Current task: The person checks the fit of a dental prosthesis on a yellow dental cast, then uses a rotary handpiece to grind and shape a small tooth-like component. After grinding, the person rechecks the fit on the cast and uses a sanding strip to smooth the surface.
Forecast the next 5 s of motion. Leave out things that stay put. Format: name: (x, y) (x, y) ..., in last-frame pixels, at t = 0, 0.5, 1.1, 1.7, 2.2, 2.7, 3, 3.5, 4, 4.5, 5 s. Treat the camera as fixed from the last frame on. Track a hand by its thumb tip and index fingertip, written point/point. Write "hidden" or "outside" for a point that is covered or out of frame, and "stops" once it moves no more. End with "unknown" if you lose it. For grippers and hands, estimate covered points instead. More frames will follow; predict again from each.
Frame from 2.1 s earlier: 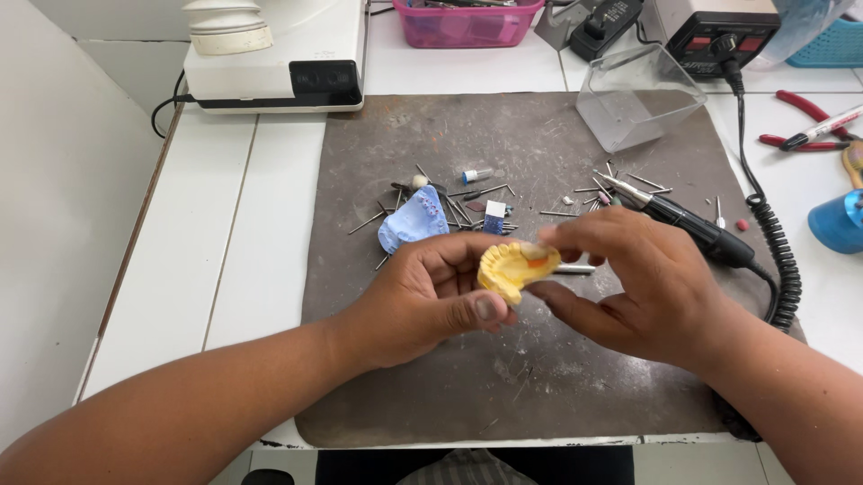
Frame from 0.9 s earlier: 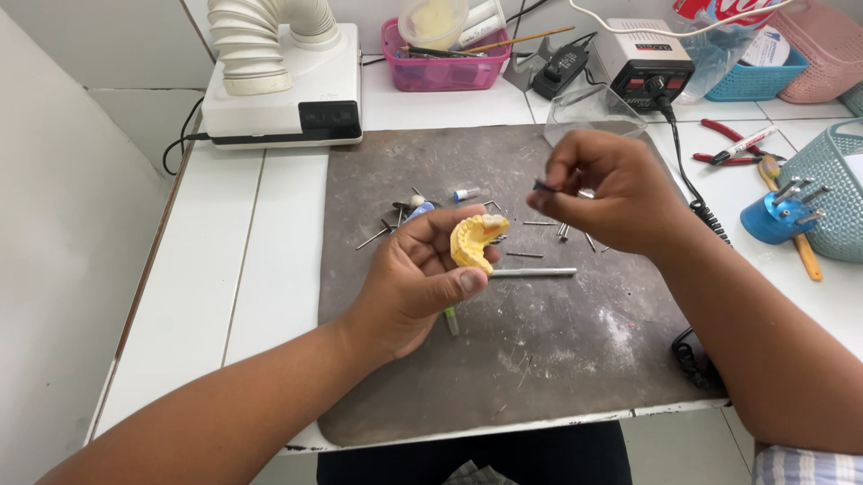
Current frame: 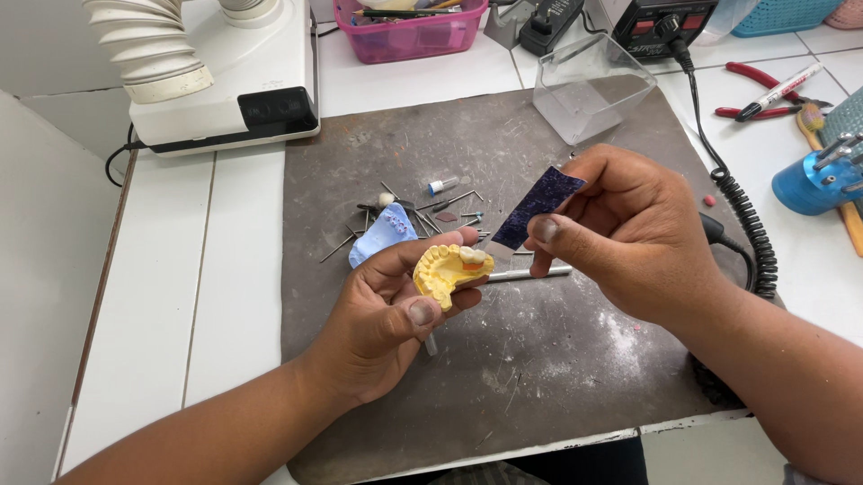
yellow dental cast with prosthesis: (448, 271) (454, 279) (459, 281) (457, 290) (455, 290) (451, 292) (452, 294) (448, 287) (447, 291) (451, 293) (362, 199)
dark blue and red paper strip: (537, 207) (518, 222) (502, 241) (500, 255) (498, 260) (499, 254) (494, 256) (489, 223) (492, 231) (497, 237) (387, 126)
left hand: (431, 302)/(457, 243) (435, 304)/(469, 254) (449, 313)/(467, 256) (455, 326)/(460, 244) (452, 327)/(472, 260) (450, 330)/(461, 259) (456, 337)/(460, 262) (443, 322)/(457, 255) (442, 327)/(456, 260) (439, 325)/(461, 267) (355, 232)/(372, 182)
right hand: (543, 227)/(552, 218) (524, 246)/(528, 235) (508, 265)/(503, 254) (496, 297)/(501, 259) (497, 298)/(507, 267) (495, 297)/(497, 256) (496, 297)/(498, 261) (489, 297)/(519, 267) (480, 304)/(490, 280) (481, 319)/(494, 298) (482, 272)/(478, 230)

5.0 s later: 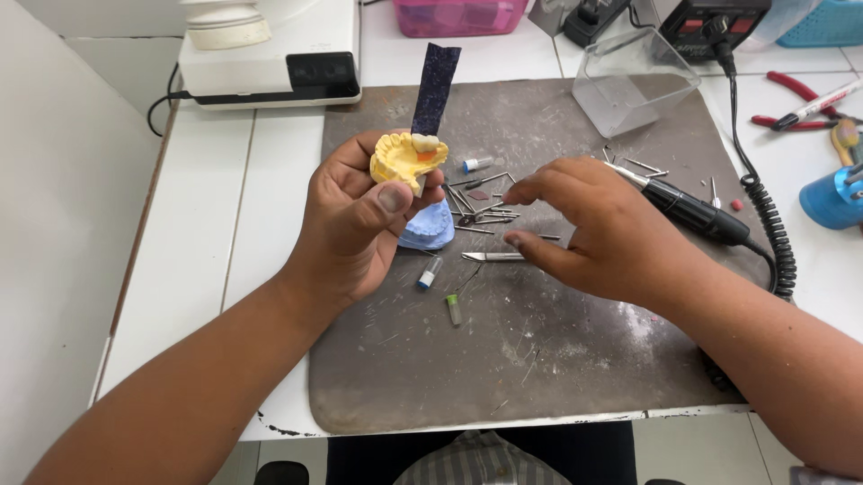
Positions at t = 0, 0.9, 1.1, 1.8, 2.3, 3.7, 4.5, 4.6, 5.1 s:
yellow dental cast with prosthesis: (406, 158) (375, 173) (408, 198) (471, 245) (467, 242) (473, 249) stops
blue dental cast: (427, 226) (455, 175) (573, 92) (636, 115) (595, 145) (551, 168) (525, 189) (522, 192) (508, 203)
dark blue and red paper strip: (434, 90) (402, 108) (446, 136) (523, 203) (517, 205) (526, 239) (508, 262) (510, 266) hidden
left hand: (400, 186)/(413, 145) (368, 204)/(383, 151) (391, 229)/(418, 175) (462, 269)/(475, 227) (462, 263)/(474, 229) (470, 271)/(477, 243) (477, 269)/(469, 224) (479, 271)/(467, 223) (483, 282)/(467, 226)
right hand: (510, 242)/(510, 200) (468, 212)/(464, 135) (609, 53)/(579, 68) (699, 72)/(564, 128) (628, 122)/(549, 141) (597, 201)/(507, 172) (555, 274)/(498, 181) (554, 277)/(498, 182) (541, 294)/(495, 188)

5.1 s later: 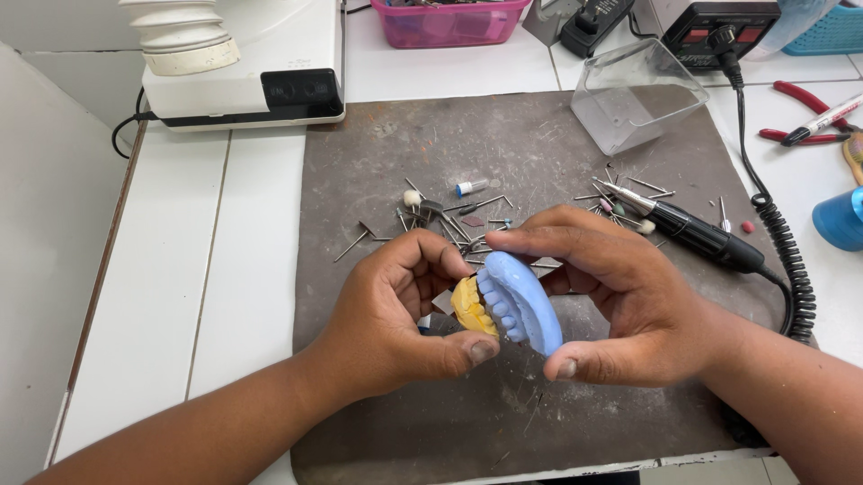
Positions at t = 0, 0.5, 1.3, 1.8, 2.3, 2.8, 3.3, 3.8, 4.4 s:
yellow dental cast with prosthesis: (472, 306) (475, 305) (462, 338) (456, 308) (475, 321) (486, 323) (529, 314) (522, 295) (520, 275)
blue dental cast: (519, 300) (517, 298) (502, 309) (470, 270) (476, 278) (463, 288) (484, 292) (479, 281) (473, 281)
dark blue and red paper strip: hidden hidden hidden (422, 289) (429, 315) (429, 327) (490, 337) (470, 298) (515, 304)
left hand: (486, 345)/(466, 275) (483, 355)/(463, 272) (495, 409)/(478, 267) (506, 337)/(474, 251) (501, 353)/(484, 245) (487, 386)/(465, 246) (488, 394)/(490, 227) (477, 368)/(479, 211) (485, 369)/(469, 208)
right hand: (553, 373)/(498, 239) (551, 374)/(497, 235) (549, 366)/(492, 263) (487, 341)/(486, 301) (498, 340)/(511, 301) (506, 331)/(501, 292) (533, 311)/(545, 267) (530, 351)/(544, 272) (538, 334)/(530, 271)

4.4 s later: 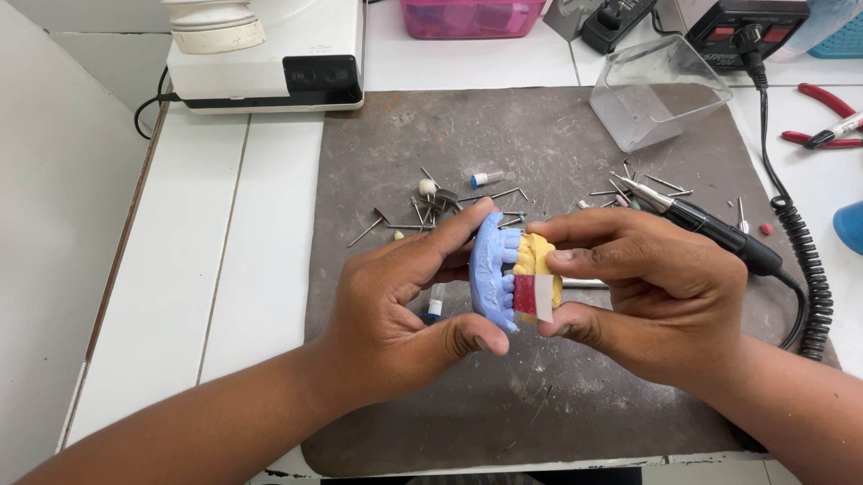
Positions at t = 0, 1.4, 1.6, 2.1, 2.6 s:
yellow dental cast with prosthesis: (538, 267) (544, 285) stops
blue dental cast: (492, 271) (498, 287) stops
dark blue and red paper strip: (533, 295) (540, 344) (543, 345) (543, 350) (543, 339)
left hand: (503, 357)/(490, 199) (506, 381)/(487, 224) (508, 381)/(489, 222) (502, 385)/(491, 220) (505, 376)/(484, 218)
right hand: (554, 326)/(549, 263) (552, 339)/(557, 284) (559, 344)/(560, 284) (560, 348)/(560, 284) (556, 333)/(555, 282)

